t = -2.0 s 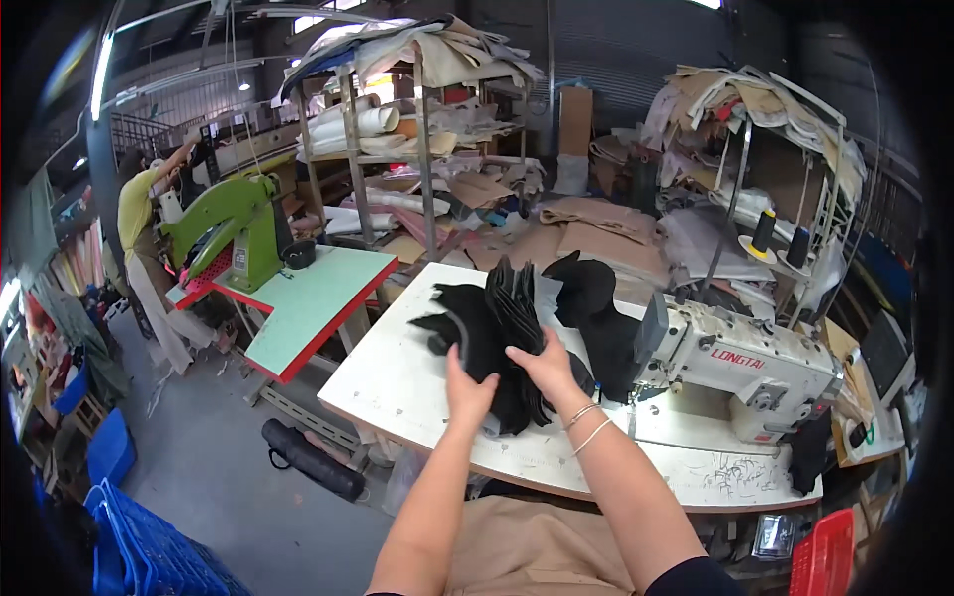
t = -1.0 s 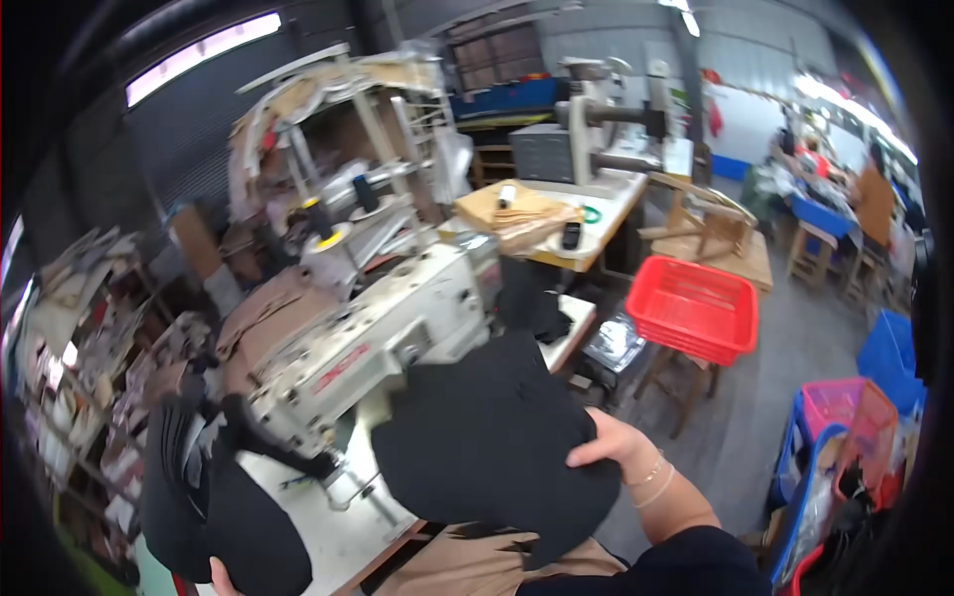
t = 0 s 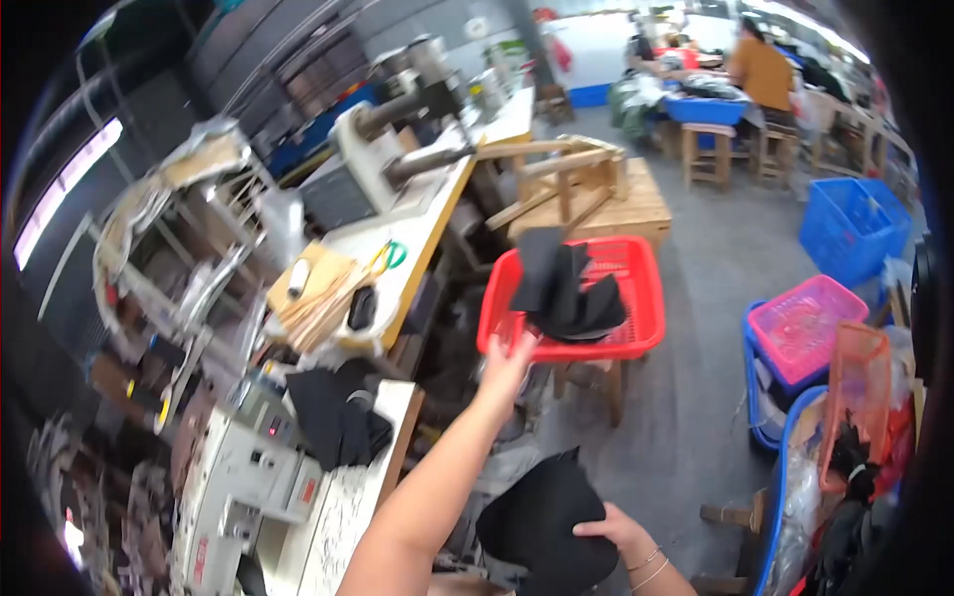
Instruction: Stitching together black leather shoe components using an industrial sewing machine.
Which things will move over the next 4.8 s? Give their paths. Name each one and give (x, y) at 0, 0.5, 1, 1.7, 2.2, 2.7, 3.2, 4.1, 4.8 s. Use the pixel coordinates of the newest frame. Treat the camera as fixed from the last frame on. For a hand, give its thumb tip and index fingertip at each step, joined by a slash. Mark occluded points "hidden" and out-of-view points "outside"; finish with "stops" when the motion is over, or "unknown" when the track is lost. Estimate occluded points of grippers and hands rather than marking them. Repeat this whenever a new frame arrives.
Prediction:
stack of stitched black shoe uppers: (566, 291) (544, 332) stops
stack of large curved black leather pieces: (547, 524) (451, 539) (494, 545) (497, 523) (468, 467) (512, 487) (442, 434) (322, 425) (353, 415)
stack of small black leather strips: (337, 414) (337, 414) (342, 414) (292, 406) (350, 410) (327, 424) (306, 445) outside outside
left hand: (531, 334)/(516, 325) (396, 548)/(420, 527) (352, 418)/(363, 426) (304, 429)/(302, 414) (349, 418)/(352, 418) (353, 439)/(333, 428) (339, 466)/(284, 480) outside outside
right hand: (576, 531)/(567, 514) (527, 545)/(500, 508) (557, 546)/(544, 508) (560, 516)/(543, 477) (565, 468)/(549, 402) (574, 482)/(559, 440) (522, 423)/(505, 384) (346, 396)/(336, 352) (382, 413)/(369, 382)

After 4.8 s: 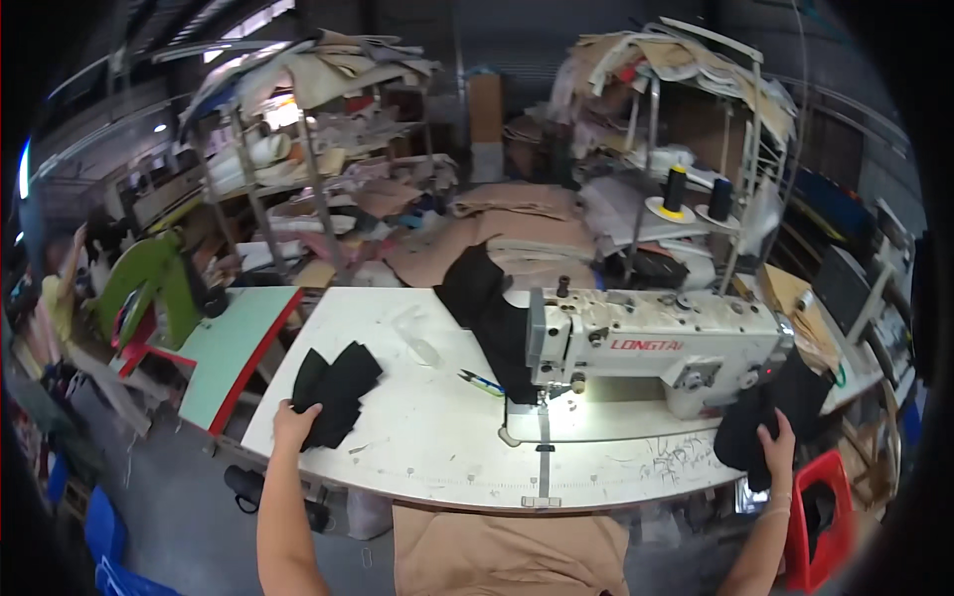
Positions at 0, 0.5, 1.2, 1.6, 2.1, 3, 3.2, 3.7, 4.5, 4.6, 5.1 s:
large curved black leather piece: hidden hidden (807, 368) (724, 429) (605, 504) (573, 528) (565, 525) (549, 535) (519, 559) (567, 559) (562, 487)
small black leather strip: hidden hidden hidden hidden hidden hidden hidden hidden (363, 371) (353, 374) (461, 428)
left hand: (318, 409)/(289, 402) (357, 445)/(331, 428) (557, 518)/(569, 489) (617, 495)/(636, 481) (552, 559)/(561, 534) (496, 518)/(503, 504) (493, 514)/(505, 503) (536, 508)/(535, 499) (360, 373)/(361, 345) (346, 377)/(347, 356) (473, 400)/(475, 387)
right hand: (761, 432)/(776, 409) (745, 439)/(767, 407) (845, 341)/(837, 341) (664, 511)/(673, 483) (612, 473)/(645, 442) (596, 467)/(599, 447) (577, 469)/(582, 461) (554, 507)/(558, 495) (574, 569)/(553, 568) (564, 533)/(549, 527) (552, 424)/(556, 416)

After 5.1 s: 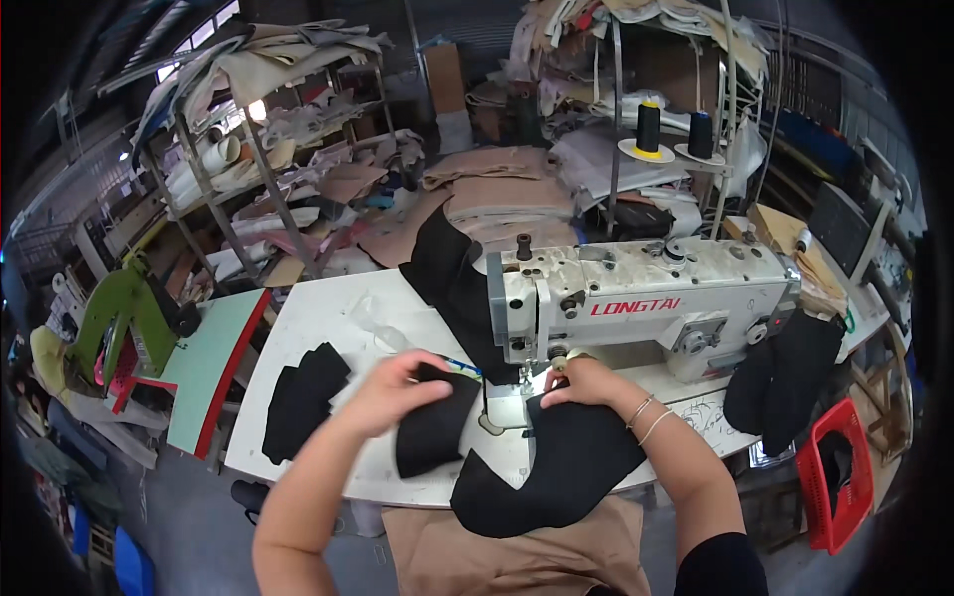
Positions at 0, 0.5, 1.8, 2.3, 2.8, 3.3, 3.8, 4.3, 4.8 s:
large curved black leather piece: (563, 469) (565, 464) (557, 448) (554, 451) (556, 450) (556, 446) (554, 445) (546, 437) (553, 434)
small black leather strip: (435, 422) (464, 448) (489, 455) (493, 464) (489, 453) stops
left hand: (445, 389)/(446, 373) (502, 396)/(507, 393) (514, 397)/(512, 387) (516, 397)/(516, 385) (510, 395)/(507, 384) (511, 389)/(507, 377) stops
right hand: (545, 401)/(550, 391) (540, 401)/(558, 393) (541, 392)/(569, 385) (554, 389)/(563, 385) (538, 393)/(570, 383) (537, 385)/(567, 369) (536, 386)/(566, 374) (585, 387)/(592, 365) (721, 373)/(740, 361)

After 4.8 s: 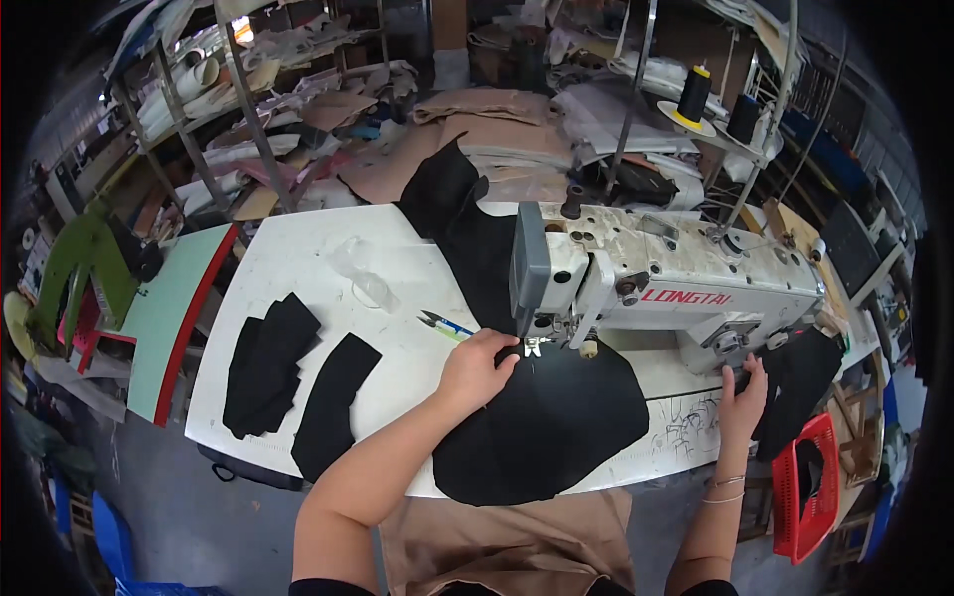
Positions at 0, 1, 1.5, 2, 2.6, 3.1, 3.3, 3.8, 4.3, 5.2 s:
blue and green thread snips: (447, 326) (468, 336) (510, 425) (580, 329) hidden hidden hidden hidden hidden (695, 390)
chain of stitched black leather uppers: (465, 231) (465, 231) (465, 231) (468, 183) (503, 180) (504, 179) (500, 178) (495, 181) (476, 187) (235, 228)
left hand: (516, 358)/(513, 343) (459, 323)/(464, 311) (506, 433)/(516, 418) (457, 256)/(464, 243) (465, 272)/(469, 259) (470, 271)/(471, 258) (478, 264)/(477, 251) (500, 256)/(495, 243) (461, 236)/(455, 223) (177, 274)/(177, 266)
right hand: (730, 370)/(750, 361) (641, 393)/(648, 385) (546, 459)/(529, 431) (581, 341)/(575, 318) (552, 346)/(550, 329) (549, 338)/(548, 325) (552, 353)/(552, 339) (554, 338)/(551, 333) (572, 341)/(565, 324) (356, 483)/(322, 445)

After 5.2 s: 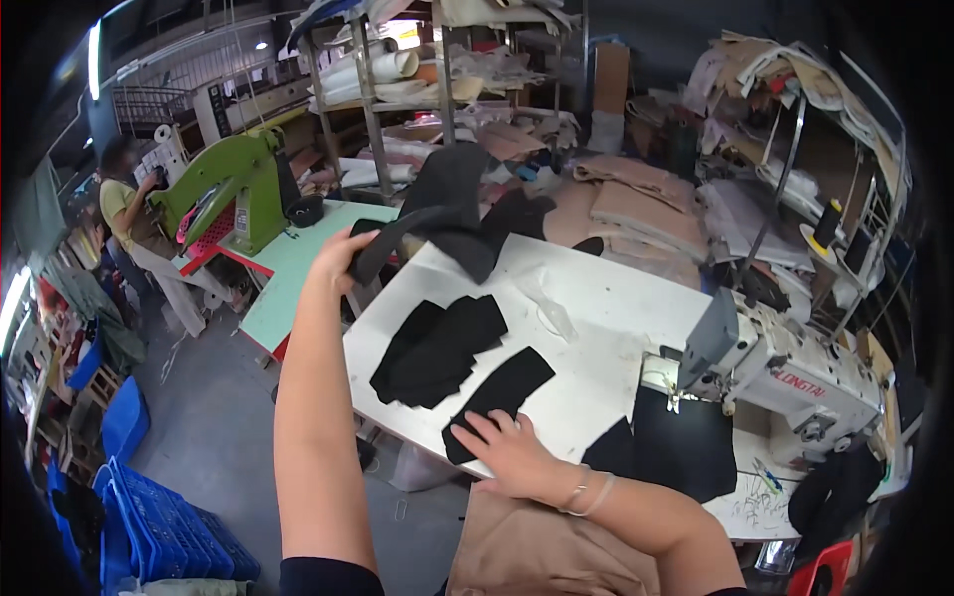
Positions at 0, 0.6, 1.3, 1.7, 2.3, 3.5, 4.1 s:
stack of small black leather strips: (434, 350) (420, 358) (625, 320) (656, 326) stops
blue and green thread snips: (768, 477) (768, 477) (768, 477) (768, 477) (754, 465) (455, 552) (466, 556)
chain of stitched black leather uppers: (462, 216) (399, 235) (389, 303) (502, 437) (507, 408) (506, 449) (508, 447)
left hand: (377, 230)/(369, 224) (313, 225)/(314, 219) (292, 314)/(319, 300) (372, 567)/(374, 546) (448, 545)/(435, 502) (443, 579)/(436, 567) (443, 583)/(436, 570)
right hand: (484, 476)/(473, 432) (433, 334)/(447, 319) (572, 358)/(586, 324) (518, 442)/(516, 420) (757, 484)/(765, 467) (455, 554)/(457, 563) (457, 559)/(460, 564)

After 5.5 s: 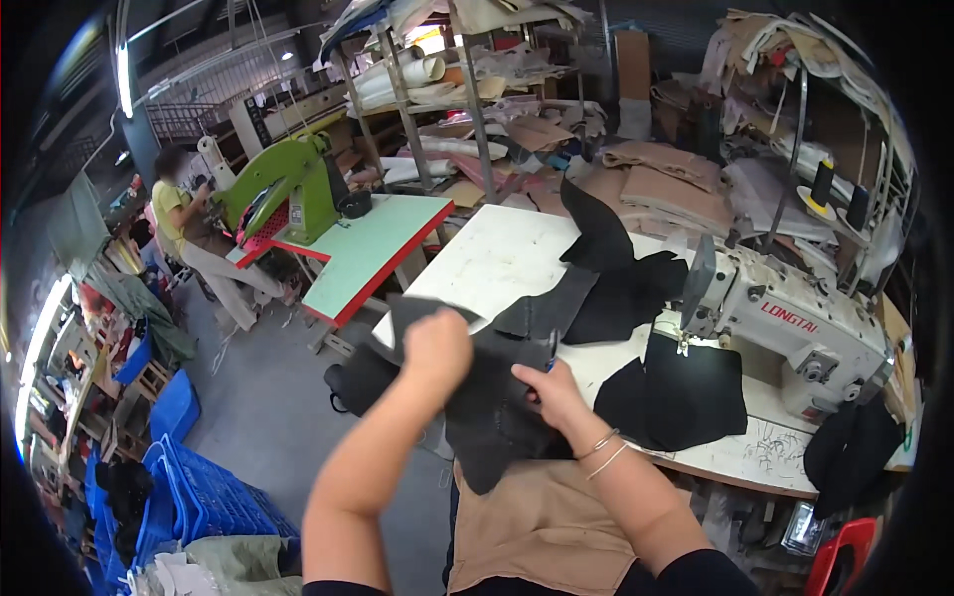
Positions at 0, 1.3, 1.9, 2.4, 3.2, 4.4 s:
chain of stitched black leather uppers: (522, 343) (549, 323) (546, 323) (545, 324) (563, 328) (562, 327)
left hand: (451, 334)/(446, 336) (513, 402)/(514, 372) (522, 403)/(520, 371) (524, 404)/(523, 371) (548, 402)/(547, 384) (551, 406)/(548, 384)
right hand: (519, 366)/(527, 363) (538, 356)/(545, 363) (545, 354)/(546, 365) (547, 354)/(550, 364) (571, 363)/(572, 375) (571, 363)/(575, 374)

